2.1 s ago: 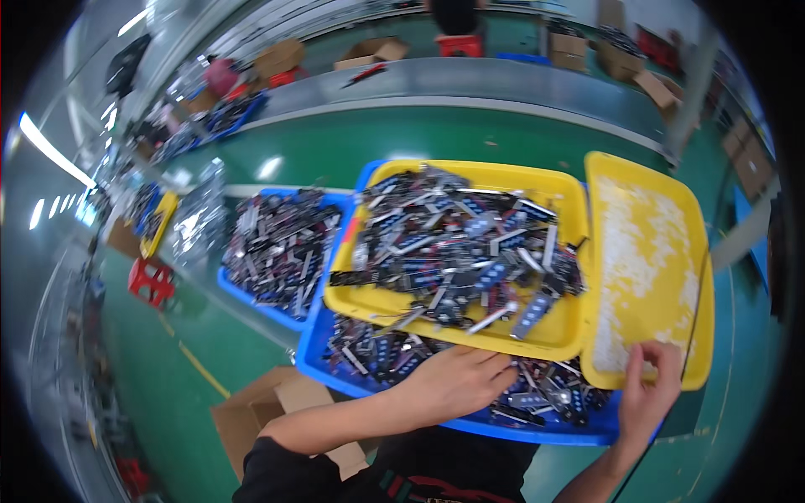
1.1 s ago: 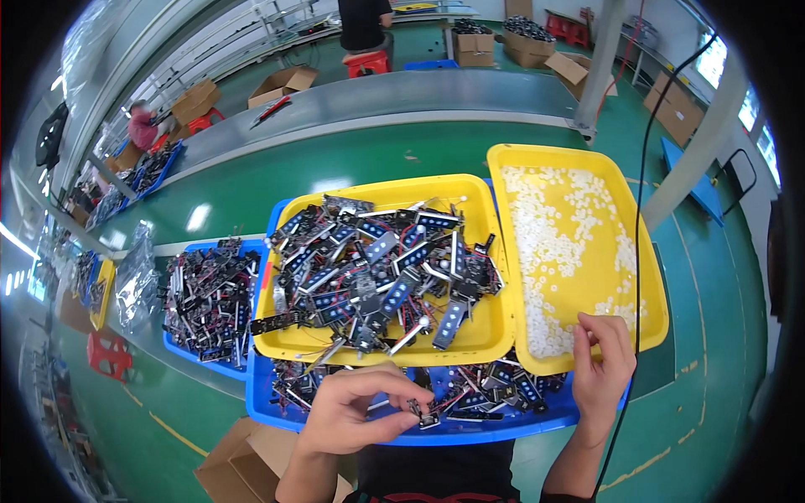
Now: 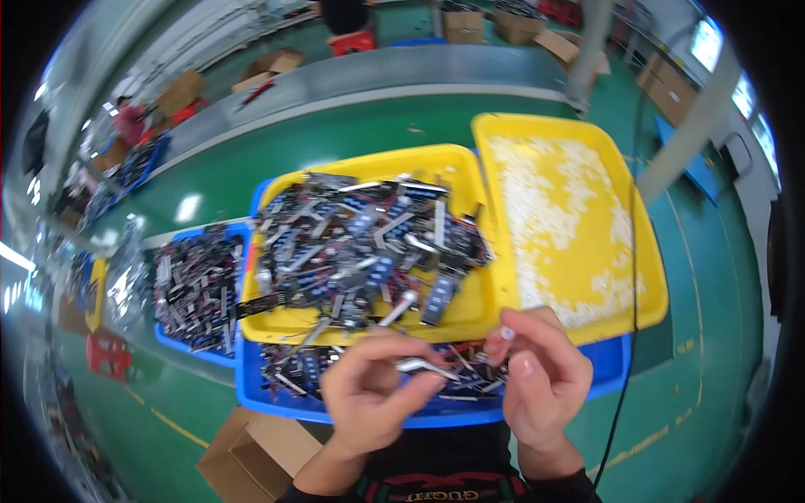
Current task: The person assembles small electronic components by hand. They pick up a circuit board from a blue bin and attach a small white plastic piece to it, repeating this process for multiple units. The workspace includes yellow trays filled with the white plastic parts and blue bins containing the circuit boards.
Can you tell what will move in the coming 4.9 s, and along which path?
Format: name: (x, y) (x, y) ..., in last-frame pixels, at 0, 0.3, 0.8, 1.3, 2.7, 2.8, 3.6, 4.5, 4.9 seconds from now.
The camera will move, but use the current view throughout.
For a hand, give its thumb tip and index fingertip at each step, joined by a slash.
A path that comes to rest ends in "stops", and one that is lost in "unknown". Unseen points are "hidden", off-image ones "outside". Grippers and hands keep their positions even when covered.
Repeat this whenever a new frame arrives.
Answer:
black circuit board with display and wires: (425, 367) (407, 365) (393, 379) (401, 384) (396, 398) (398, 397) (400, 145) hidden hidden
small white plastic cap: (507, 333) (490, 364) (459, 368) (457, 375) hidden hidden hidden hidden hidden
left hand: (436, 383)/(418, 344) (411, 369)/(376, 324) (439, 389)/(376, 351) (442, 392)/(385, 361) (443, 397)/(412, 387) (443, 399)/(415, 385) (401, 171)/(423, 127) (418, 396)/(433, 376) (413, 394)/(413, 385)
right hand: (500, 357)/(508, 318) (487, 373)/(489, 349) (461, 381)/(462, 362) (464, 388)/(465, 374) (454, 399)/(459, 376) (455, 398)/(460, 376) (552, 306)/(569, 288) (553, 316)/(558, 290) (548, 306)/(554, 291)

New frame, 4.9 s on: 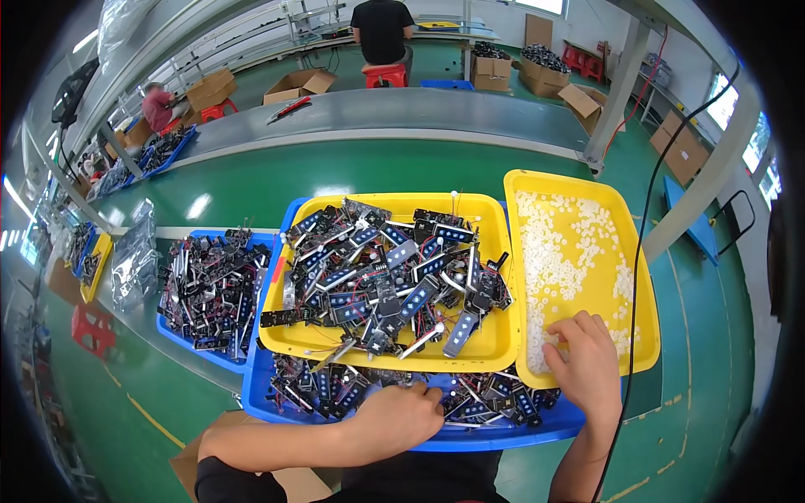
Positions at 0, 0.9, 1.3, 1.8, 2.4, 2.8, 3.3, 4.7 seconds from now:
black circuit board with display and wires: hidden hidden (416, 421) (433, 417) (450, 389) (439, 390) (445, 400) (459, 385)
small white plastic cap: hidden hidden hidden hidden (507, 418) (501, 410) (496, 415) (517, 382)
left hand: (417, 420)/(418, 412) (424, 414)/(422, 404) (410, 432)/(437, 384) (418, 420)/(436, 373) (477, 403)/(431, 368) (480, 405)/(420, 372) (485, 413)/(425, 383) (475, 392)/(479, 363)
right hand: (552, 349)/(558, 336) (577, 337)/(582, 331) (574, 339)/(575, 323) (542, 386)/(548, 364) (498, 424)/(510, 404) (495, 426)/(509, 405) (485, 423)/(508, 397) (519, 386)/(532, 373)

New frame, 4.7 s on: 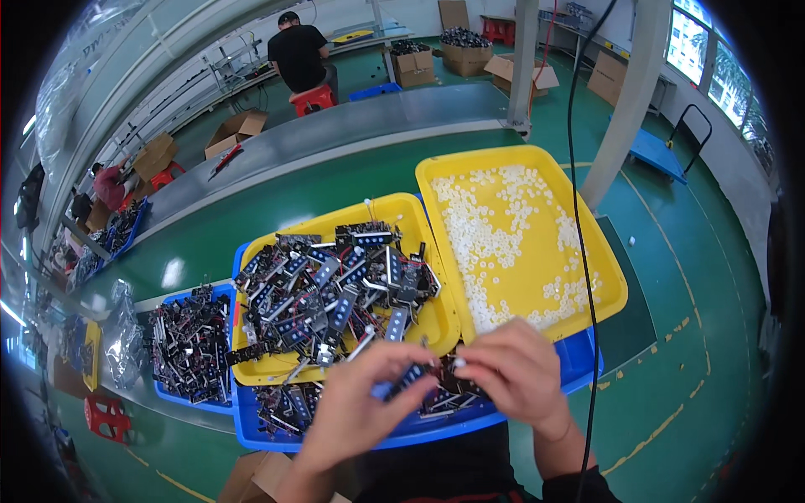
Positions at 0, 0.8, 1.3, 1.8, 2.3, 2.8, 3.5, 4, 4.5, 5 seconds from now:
black circuit board with display and wires: (405, 379) (366, 275) stops
black circuit board with display and wires: hidden hidden hidden (409, 394) (363, 395) (362, 400) (370, 403) (391, 407) (226, 302) hidden
small white plastic cap: hidden hidden hidden (506, 314) (444, 397) (420, 406) (425, 407) (434, 405) hidden hidden
left hand: (424, 381)/(416, 354) (381, 425)/(391, 397) (396, 422)/(398, 401) (383, 412)/(397, 393) (376, 414)/(363, 385) (400, 410)/(393, 391) (410, 412)/(406, 399) (422, 418)/(413, 396) (235, 314)/(223, 306) (399, 417)/(410, 398)
right hand: (465, 366)/(470, 351) (502, 323)/(507, 308) (504, 320)/(510, 315) (514, 323)/(518, 317) (447, 399)/(452, 385) (419, 415)/(422, 395) (421, 410)/(420, 391) (430, 405)/(432, 377) (514, 311)/(520, 289) (506, 325)/(509, 315)

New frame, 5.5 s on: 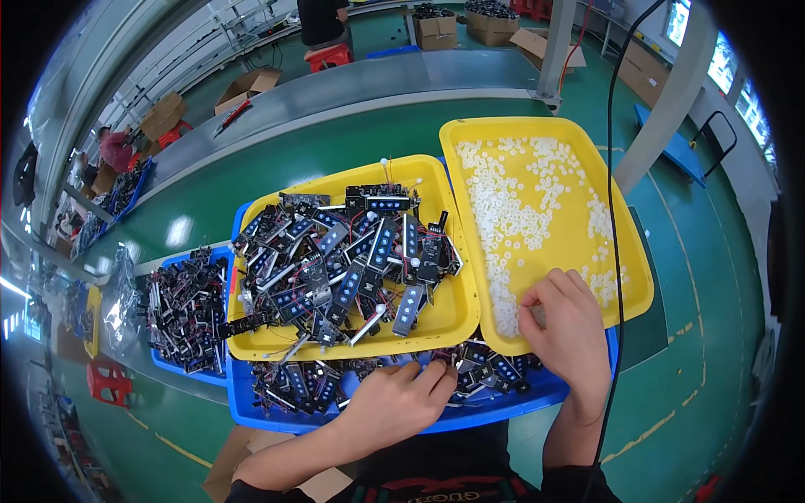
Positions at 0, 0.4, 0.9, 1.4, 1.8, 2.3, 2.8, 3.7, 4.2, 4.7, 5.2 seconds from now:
black circuit board with display and wires: hidden hidden (386, 345) (387, 333) (377, 361) (346, 371) (361, 367) (393, 374) (286, 258) (280, 350) (280, 350)
small white plastic cap: hidden hidden hidden (467, 369) (447, 374) (440, 375) (445, 378) (441, 372) hidden hidden hidden
left hand: (432, 393)/(444, 373) (441, 389)/(441, 377) (334, 346)/(350, 337) (345, 351)/(386, 325) (350, 369)/(392, 340) (337, 367)/(369, 340) (342, 364)/(373, 336) (374, 389)/(375, 363) (270, 281)/(263, 278) (411, 409)/(415, 377) (437, 372)/(435, 346)
right hand: (532, 308)/(537, 306) (541, 301)/(546, 295) (528, 326)/(533, 317) (458, 383)/(463, 359) (445, 381)/(445, 357) (441, 390)/(444, 372) (447, 392)/(460, 370) (446, 391)/(456, 374) (541, 306)/(554, 284) (537, 316)/(546, 308) (562, 299)/(565, 295)

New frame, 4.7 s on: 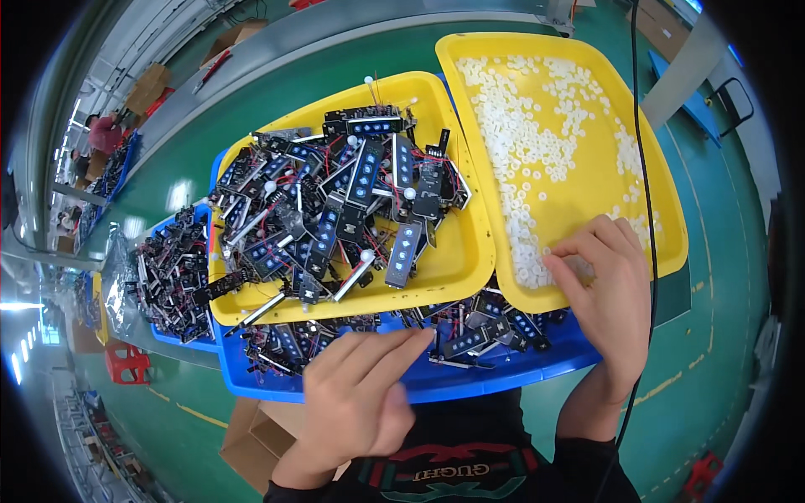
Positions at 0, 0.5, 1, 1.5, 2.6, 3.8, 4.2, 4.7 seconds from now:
black circuit board with display and wires: hidden hidden hidden (375, 320) (375, 317) (408, 336) (363, 260) (452, 250)
small white plastic cap: hidden hidden hidden (559, 253) (442, 364) (493, 339) hidden hidden
left hand: (406, 380)/(413, 338) (442, 326)/(438, 296) (401, 368)/(406, 325) (368, 354)/(335, 299) (395, 360)/(388, 291) (423, 388)/(408, 321) (354, 299)/(342, 234) (409, 280)/(441, 230)
right hand: (560, 263)/(570, 254) (588, 243)/(592, 239) (607, 227)/(610, 222) (569, 266)/(572, 245) (455, 366)/(453, 347) (492, 341)/(520, 344) (520, 309)/(535, 290) (573, 258)/(596, 219)

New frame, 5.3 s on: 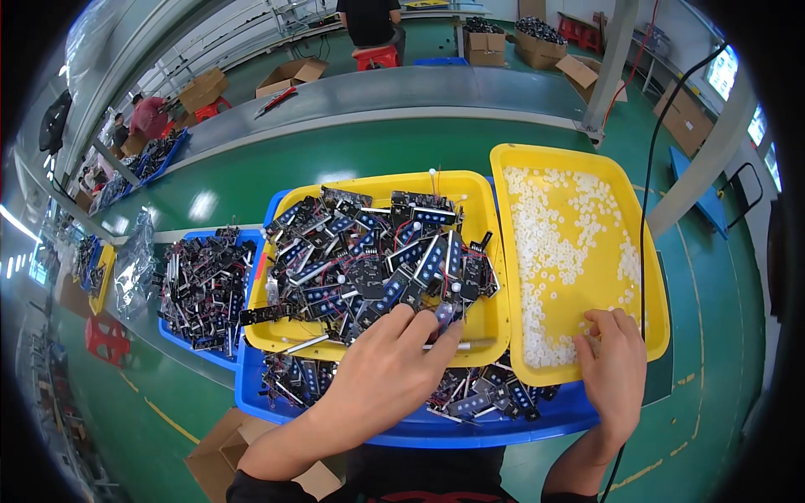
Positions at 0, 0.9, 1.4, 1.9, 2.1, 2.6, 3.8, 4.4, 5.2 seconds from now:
black circuit board with display and wires: (443, 323) (455, 338) stops
black circuit board with display and wires: hidden hidden hidden hidden hidden hidden (399, 389) (415, 391) (424, 399)
small white plastic cap: hidden hidden hidden hidden hidden hidden (483, 371) (485, 382) (496, 400)
left hand: (430, 356)/(451, 324) (397, 412)/(391, 388) (383, 403)/(379, 370) (354, 393)/(358, 372) (359, 400)/(365, 380) (341, 404)/(342, 381) (379, 399)/(389, 375) (389, 401)/(404, 372) (395, 408)/(412, 380)
right hand: (583, 344)/(594, 324) (589, 337)/(588, 319) (574, 330)/(580, 317) (584, 318)/(603, 310) (606, 307)/(612, 296) (611, 308)/(611, 306) (482, 389)/(485, 366) (470, 401)/(492, 380) (477, 410)/(521, 395)

